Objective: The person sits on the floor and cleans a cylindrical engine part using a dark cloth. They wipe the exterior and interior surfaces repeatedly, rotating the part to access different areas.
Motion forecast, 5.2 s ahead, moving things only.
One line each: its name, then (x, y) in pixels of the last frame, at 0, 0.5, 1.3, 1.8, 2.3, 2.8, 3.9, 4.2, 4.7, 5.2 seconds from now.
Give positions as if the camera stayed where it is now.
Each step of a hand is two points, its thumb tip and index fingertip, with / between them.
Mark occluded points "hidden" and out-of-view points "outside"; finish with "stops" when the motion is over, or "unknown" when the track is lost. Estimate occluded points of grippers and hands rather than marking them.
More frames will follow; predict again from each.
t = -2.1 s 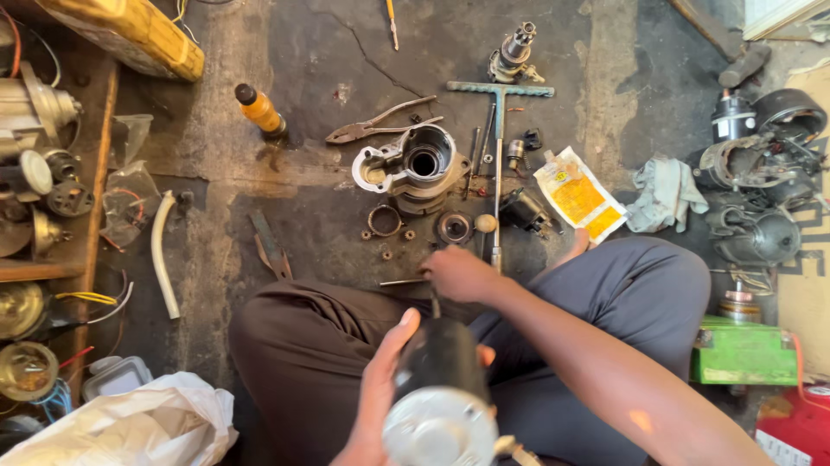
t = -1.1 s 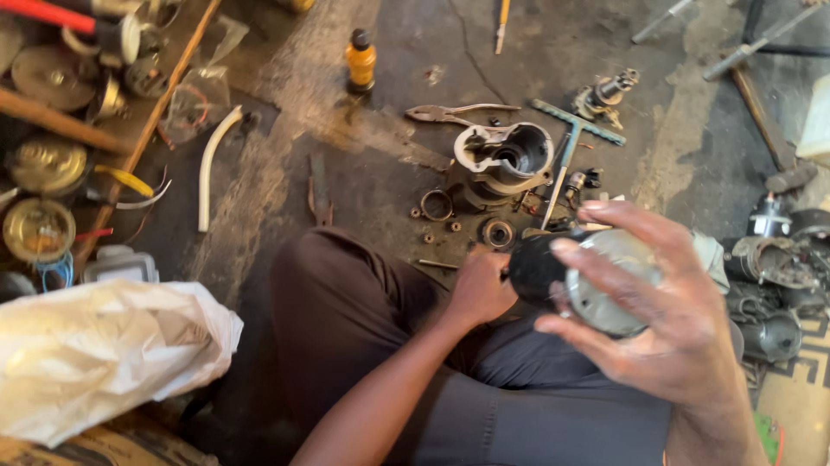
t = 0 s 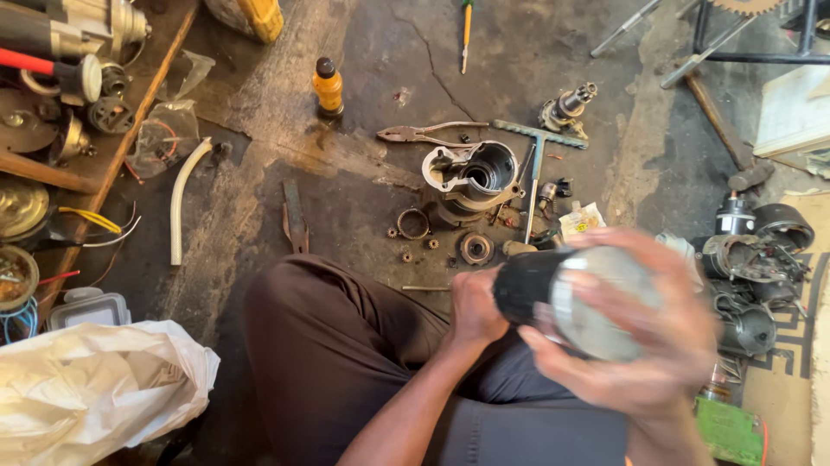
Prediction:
black cylindrical motor housing: (527, 289) (518, 273) (556, 323) (543, 328) (545, 303) (541, 301) (551, 319) (559, 315) (552, 311) (544, 300)
motor armature with silver end cap: (600, 302) (572, 297) (630, 342) (602, 342) (608, 302) (600, 295) (613, 317) (617, 317) (605, 307) (609, 300)
plain steel T-handle socket wrench: (447, 289) (454, 267) (500, 304) (454, 301) stops
left hand: (527, 284)/(522, 272) (475, 270)/(473, 273) (529, 299)/(530, 291) (567, 376)/(535, 273) (579, 346)/(563, 257) (583, 338)/(562, 250) (581, 364)/(573, 281) (587, 356)/(579, 278) (584, 350)/(569, 277) (582, 342)/(571, 263)
right hand: (525, 317)/(573, 271) (520, 311)/(537, 265) (589, 383)/(567, 299) (578, 381)/(553, 305) (579, 403)/(580, 308) (552, 381)/(586, 312) (543, 359)/(602, 332) (549, 347)/(617, 312) (550, 337)/(615, 308) (548, 327)/(593, 301)

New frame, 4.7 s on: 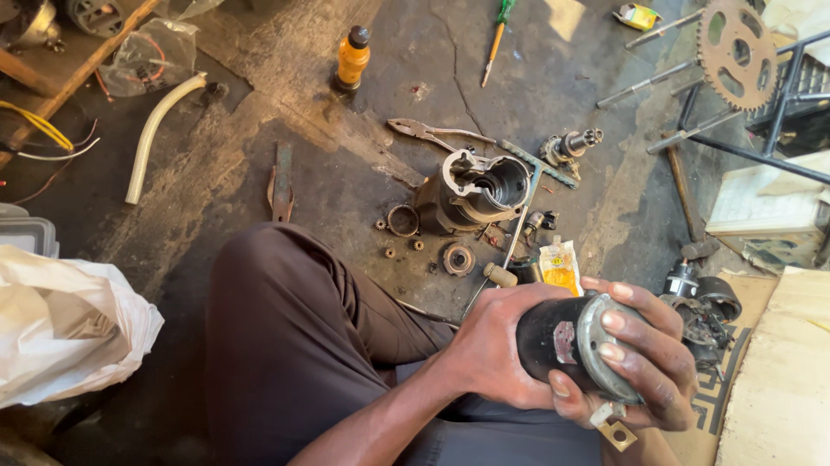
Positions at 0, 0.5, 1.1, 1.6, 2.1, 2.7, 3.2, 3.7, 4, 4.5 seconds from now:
black cylindrical motor housing: (552, 340) (553, 327) (600, 370) (508, 356) (546, 351) (643, 344) (652, 335) (688, 343) (705, 338) (628, 334)
motor armature with silver end cap: (608, 348) (619, 343) (658, 347) (513, 366) (551, 362) (645, 362) (646, 345) (752, 333) (777, 337) (687, 366)
plain steel T-handle socket wrench: (434, 317) (434, 317) (434, 317) (434, 317) (434, 317) (505, 243) (548, 294) (560, 341) (553, 334) (512, 333)
left hand: (571, 385)/(572, 310) (576, 377)/(582, 298) (607, 447)/(565, 301) (534, 367)/(520, 322) (557, 378)/(555, 308) (518, 225)/(510, 222) (553, 302)/(562, 300) (546, 347)/(546, 339) (545, 342)/(542, 332) (521, 333)/(529, 327)
right hand: (548, 366)/(628, 352) (554, 356)/(614, 342) (654, 371)/(642, 316) (534, 317)/(501, 307) (553, 322)/(526, 314) (675, 321)/(645, 297) (705, 322)/(674, 297) (757, 348)/(745, 309) (760, 348)/(781, 319) (614, 357)/(678, 346)

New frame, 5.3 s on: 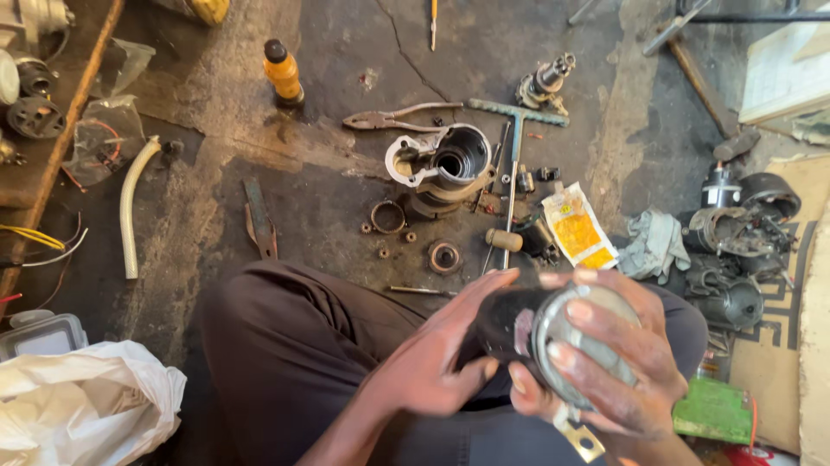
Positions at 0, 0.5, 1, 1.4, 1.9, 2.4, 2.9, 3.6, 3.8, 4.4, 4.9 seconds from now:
black cylindrical motor housing: (510, 325) (521, 350) (517, 349) (530, 371) (502, 334) (481, 308) (465, 287) (452, 273) stops
motor armature with silver end cap: (582, 344) (582, 351) (582, 352) (581, 350) (587, 369) (579, 359) (584, 352) (594, 326) (597, 305) (598, 299) (584, 292)
plain steel T-handle socket wrench: (434, 291) (434, 291) (434, 291) (434, 291) (434, 291) (434, 291) (434, 291) (434, 291) (434, 291) (434, 291) (472, 290)
left hand: (499, 368)/(506, 274) (570, 438)/(578, 276) (575, 415)/(585, 291) (588, 435)/(617, 346) (597, 418)/(622, 395) (589, 412)/(610, 385) (595, 394)/(616, 368) (606, 384)/(629, 340) (614, 363)/(628, 326) (612, 357)/(633, 308) (594, 391)/(633, 246)
right hand: (504, 357)/(554, 346) (516, 369)/(569, 368) (545, 376)/(588, 368) (554, 391)/(612, 355) (711, 377)/(641, 303) (683, 367)/(602, 279) (535, 313)/(517, 256) (472, 294)/(476, 252) (457, 294)/(466, 254) (531, 339)/(676, 304) (529, 311)/(601, 294)

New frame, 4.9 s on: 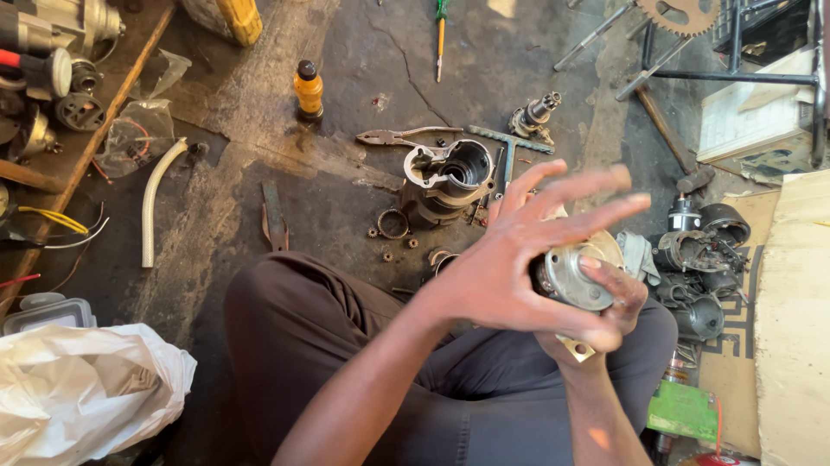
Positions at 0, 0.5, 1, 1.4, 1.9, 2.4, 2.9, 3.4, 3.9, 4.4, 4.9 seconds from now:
black cylindrical motor housing: (445, 264) (445, 264) (445, 264) (445, 264) (445, 264) (445, 264) (445, 264) (460, 276) (524, 261) (508, 308) (695, 293)
motor armature with silver end cap: (576, 273) (578, 261) (648, 234) (630, 231) (561, 172) (570, 176) (556, 175) stops
plain steel T-handle socket wrench: (469, 278) (511, 274) (504, 277) (509, 281) (500, 277) (507, 264) (523, 257) (477, 278) (631, 280) (590, 340) (444, 297)
left hand: (586, 338)/(621, 209) (505, 285)/(520, 266) (515, 287)/(532, 275) (508, 296)/(535, 285) (499, 298)/(527, 288) (504, 292)/(534, 275) (494, 282)/(545, 246) (410, 279)/(428, 255) (440, 258)/(432, 237) (424, 263)/(440, 286) (292, 234)/(308, 258)
right hand: (527, 290)/(590, 272) (531, 272)/(607, 255) (624, 253)/(702, 215) (631, 239)/(649, 188) (568, 192)/(560, 162) (548, 170)/(547, 165) (534, 260)/(522, 214) (470, 303)/(460, 252) (533, 297)/(556, 233) (531, 338)/(542, 269) (784, 348)/(759, 266)

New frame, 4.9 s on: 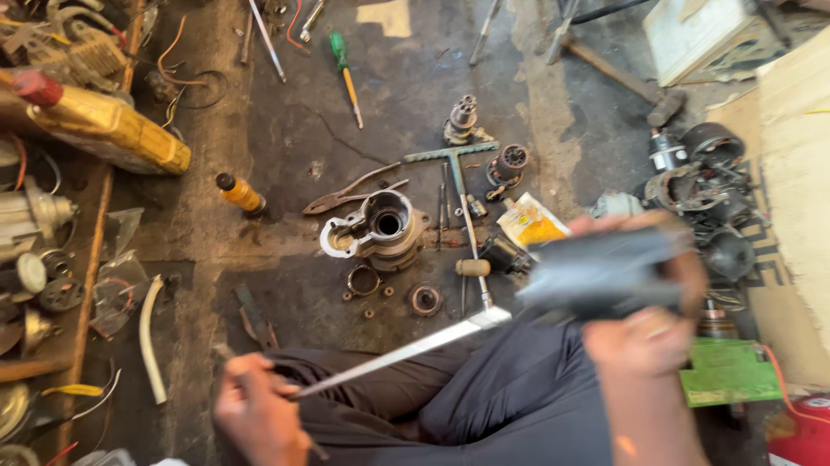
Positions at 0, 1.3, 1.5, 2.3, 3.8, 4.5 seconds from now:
black cylindrical motor housing: (604, 274) (486, 258) (479, 264) (465, 300) (420, 292) (410, 292)
plain steel T-handle socket wrench: (396, 355) (231, 333) (234, 327) (243, 307) stops
left hand: (239, 355)/(266, 366) (152, 391)/(189, 402) (171, 377)/(170, 403) (478, 327)/(438, 268) (452, 320)/(429, 273) (439, 322)/(420, 272)
right hand: (667, 325)/(640, 231) (469, 288)/(487, 224) (462, 300)/(479, 228) (469, 341)/(464, 261) (649, 239)/(655, 225) (503, 171)/(515, 116)

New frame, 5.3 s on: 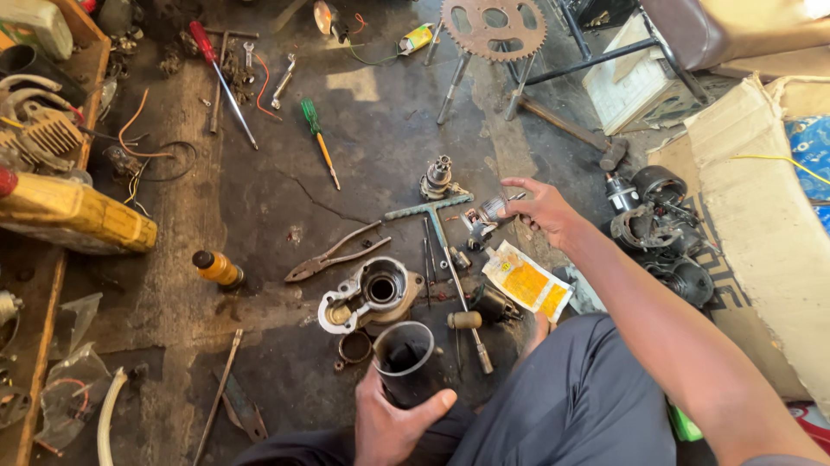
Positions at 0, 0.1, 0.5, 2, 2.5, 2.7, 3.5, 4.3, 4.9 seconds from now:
black cylindrical motor housing: (410, 365) (400, 361) (355, 377) (357, 378) (366, 388) (398, 388) (420, 380) stops
motor armature with silver end cap: (488, 217) (489, 223) (462, 321) (442, 313) (447, 319) stops
pale grey-blue cloth: (585, 293) (585, 293) (585, 293) (585, 293) (585, 293) (585, 293) (621, 200) (574, 235) (564, 236)
left hand: (449, 394)/(419, 344) (440, 393)/(419, 354) (364, 391)/(366, 348) (348, 390)/(373, 354) (369, 422)/(380, 360) (405, 431)/(402, 360) (432, 407)/(417, 365) (436, 397)/(421, 358) (438, 402)/(428, 363)
right hand: (506, 214)/(501, 184) (507, 227)/(498, 190) (464, 339)/(453, 281) (450, 340)/(443, 281) (548, 254)/(551, 228) (619, 254)/(618, 248) (658, 186)/(658, 180) (592, 220)/(594, 216) (630, 279)/(630, 264)

